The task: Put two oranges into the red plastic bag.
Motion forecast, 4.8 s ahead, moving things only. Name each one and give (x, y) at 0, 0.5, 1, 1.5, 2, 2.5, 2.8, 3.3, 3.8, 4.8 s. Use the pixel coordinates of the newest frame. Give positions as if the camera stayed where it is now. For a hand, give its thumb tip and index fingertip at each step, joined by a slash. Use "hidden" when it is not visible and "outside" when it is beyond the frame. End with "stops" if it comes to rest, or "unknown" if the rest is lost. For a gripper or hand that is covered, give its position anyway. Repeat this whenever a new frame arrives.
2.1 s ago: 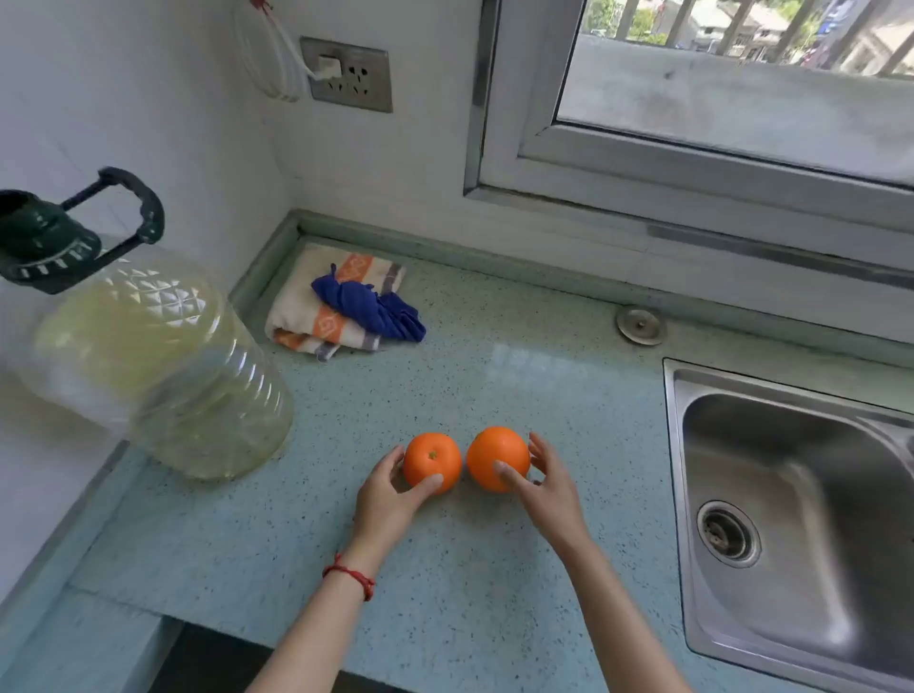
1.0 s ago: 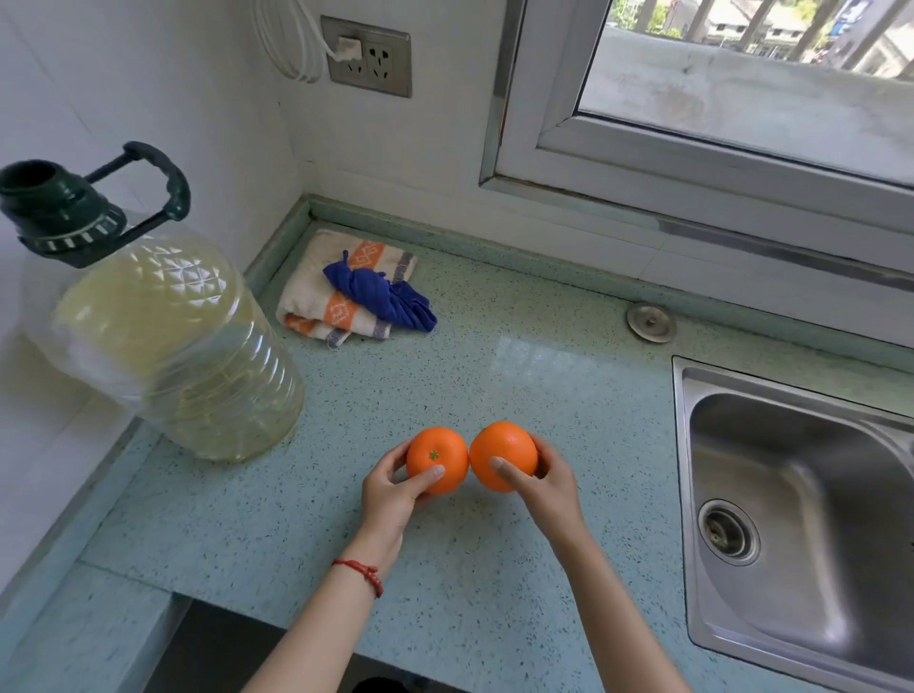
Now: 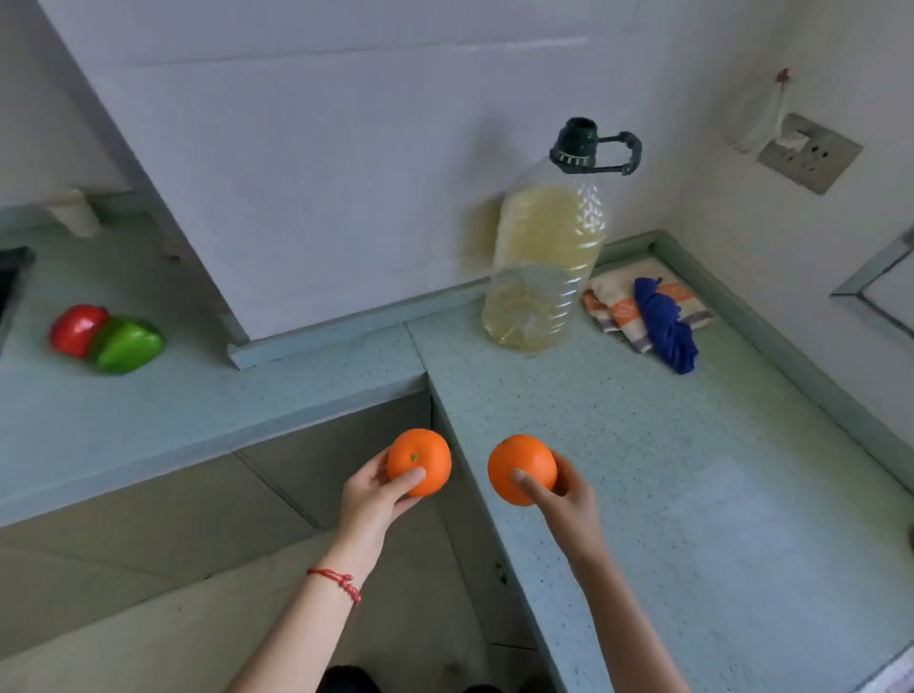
small orange with green stem spot: (418, 462) (121, 538) outside outside outside hidden hidden hidden hidden outside
large orange: (521, 469) (248, 488) outside outside outside outside hidden hidden hidden outside
left hand: (421, 472)/(406, 444) (149, 543)/(156, 509) outside outside outside outside unknown
right hand: (512, 473)/(535, 444) (265, 492)/(304, 452) outside/(19, 544) outside outside outside unknown

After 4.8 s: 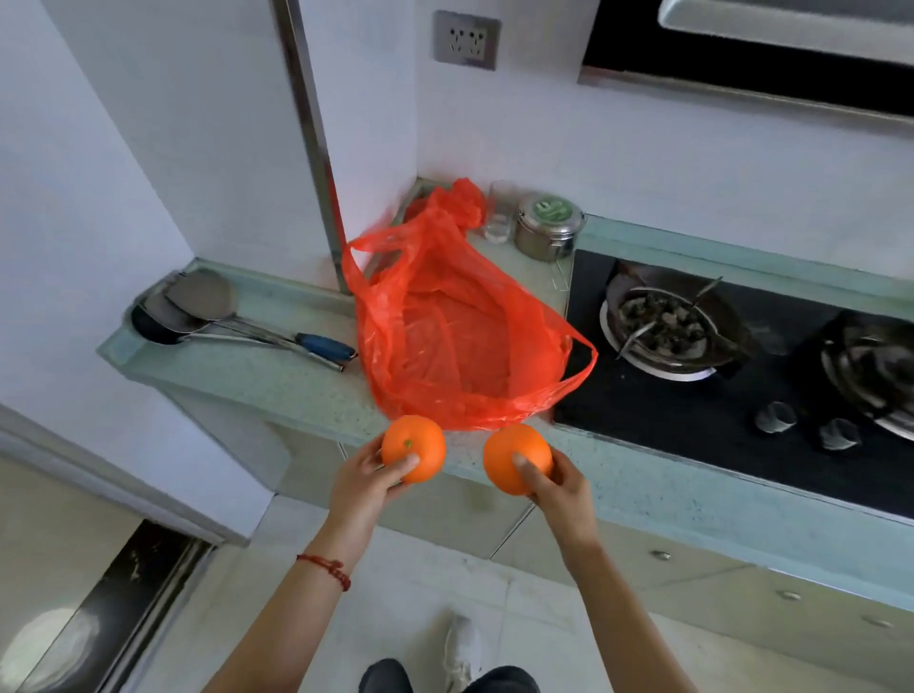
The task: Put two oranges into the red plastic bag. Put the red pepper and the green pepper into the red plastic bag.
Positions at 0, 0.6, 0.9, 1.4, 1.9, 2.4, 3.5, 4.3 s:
small orange with green stem spot: (413, 447) (433, 323) (438, 287) (451, 270) (454, 279) (450, 276) (461, 294) hidden
large orange: (517, 459) (502, 353) (497, 329) (503, 320) stops
left hand: (418, 458)/(402, 432) (435, 336)/(419, 323) (442, 303)/(434, 293) (458, 289)/(448, 280) (466, 292)/(448, 292) (450, 300)/(439, 289) (573, 468)/(575, 442) (799, 609)/(812, 566)
right hand: (514, 456)/(527, 442) (496, 333)/(511, 332) (489, 304)/(503, 310) (493, 290)/(518, 302) (497, 292)/(520, 308) (498, 307)/(519, 321) (639, 541)/(685, 541) outside

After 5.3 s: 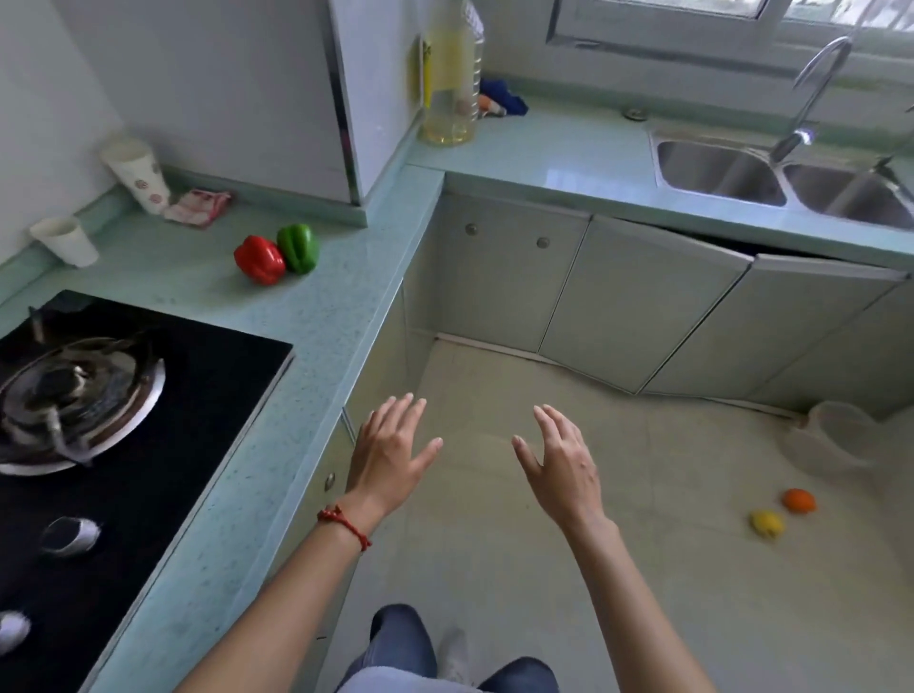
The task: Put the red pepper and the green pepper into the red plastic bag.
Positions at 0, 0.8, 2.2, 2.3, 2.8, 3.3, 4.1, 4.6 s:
red bell pepper: (258, 259) (258, 259) (258, 259) (258, 259) (258, 259) (257, 255) (247, 286) (302, 338)
green bell pepper: (297, 247) (297, 247) (297, 247) (297, 247) (297, 247) (296, 245) (284, 245) (292, 277)
left hand: (438, 438)/(417, 399) (465, 262)/(449, 257) (355, 253)/(323, 281) (342, 235)/(304, 271) (269, 239)/(239, 253) (268, 238)/(241, 256) (252, 268)/(236, 289) (300, 315)/(294, 355)
right hand: (516, 437)/(538, 405) (523, 271)/(538, 256) (376, 230)/(360, 223) (362, 227)/(347, 218) (312, 224)/(321, 230) (289, 235)/(302, 240) (283, 239)/(279, 239) (293, 268)/(273, 273)

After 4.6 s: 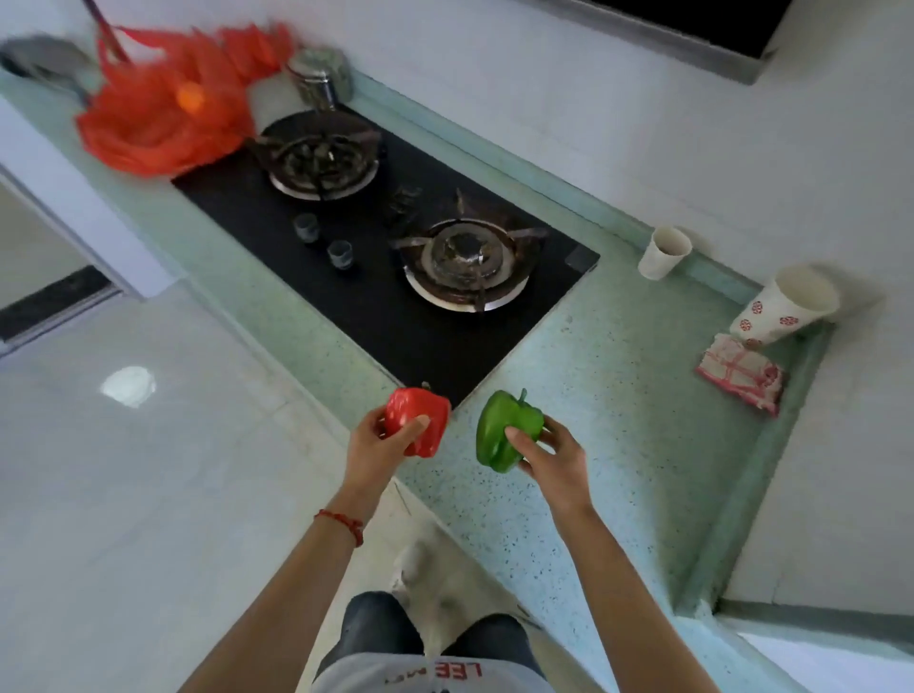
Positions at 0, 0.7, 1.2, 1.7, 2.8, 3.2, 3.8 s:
red bell pepper: (417, 420) (105, 566) outside outside outside outside (41, 117)
green bell pepper: (507, 430) (220, 489) (51, 501) outside outside outside (92, 128)
left hand: (426, 418)/(397, 406) (80, 569)/(72, 574) outside outside outside outside (17, 94)/(30, 103)
right hand: (507, 430)/(527, 412) (201, 498)/(227, 457) (16, 510)/(57, 471) outside/(2, 338) outside outside (75, 115)/(113, 124)

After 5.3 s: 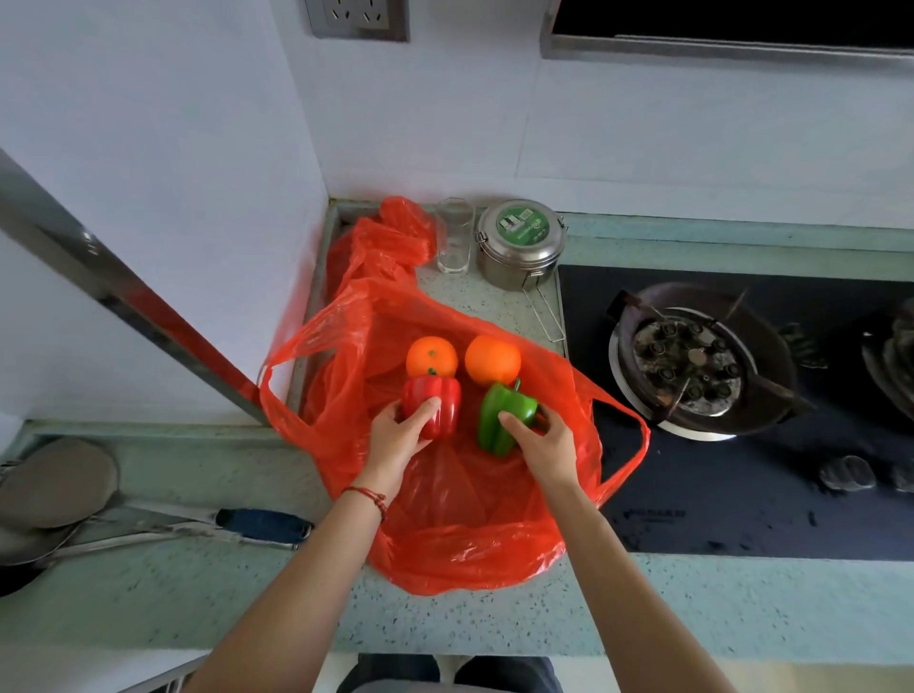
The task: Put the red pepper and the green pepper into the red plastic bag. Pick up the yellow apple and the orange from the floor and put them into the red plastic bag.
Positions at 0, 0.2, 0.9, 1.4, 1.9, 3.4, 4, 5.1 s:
left hand: (437, 400)/(430, 396) (443, 399)/(438, 397) (447, 405)/(438, 404) (464, 464)/(449, 430) (574, 581)/(565, 526) outside outside unknown
right hand: (500, 411)/(530, 401) (504, 411)/(532, 399) (513, 418)/(548, 405) (529, 483)/(565, 454) (675, 656)/(730, 638) outside unknown

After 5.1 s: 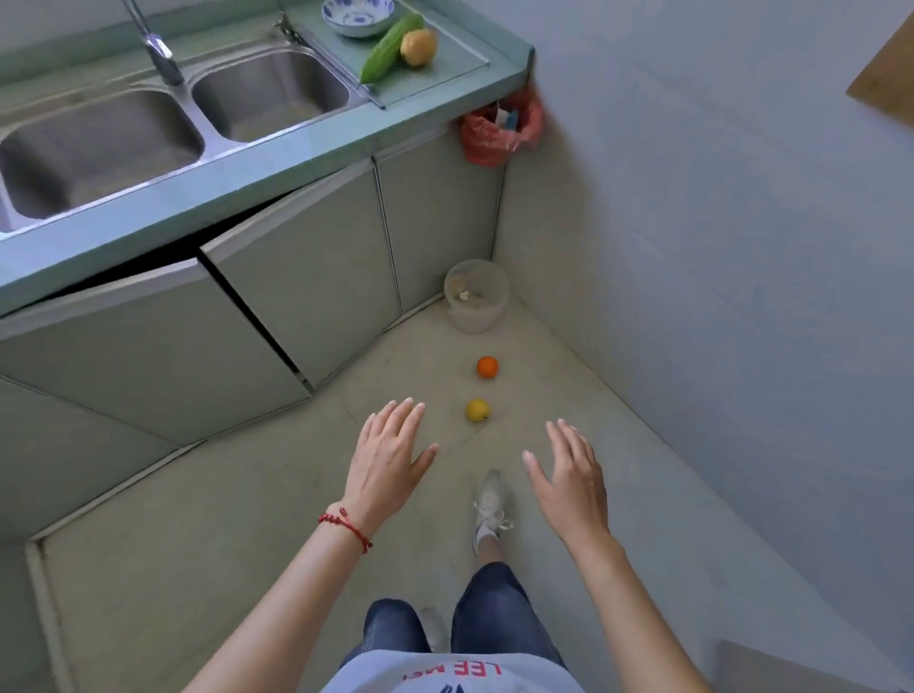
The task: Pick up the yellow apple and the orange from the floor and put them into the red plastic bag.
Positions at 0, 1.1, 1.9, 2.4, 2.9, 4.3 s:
yellow apple: (477, 410) (477, 410) (477, 410) (480, 410) (456, 381) (446, 347)
orange: (487, 367) (487, 367) (487, 367) (487, 367) (486, 366) (506, 355)
left hand: (435, 445)/(416, 419) (473, 322)/(460, 327) (480, 392)/(478, 382) (486, 411)/(481, 395) (457, 373)/(454, 373) (444, 335)/(442, 343)
right hand: (528, 452)/(550, 420) (516, 334)/(528, 337) (509, 379)/(515, 370) (507, 373)/(511, 366) (483, 362)/(497, 355) (497, 348)/(512, 344)

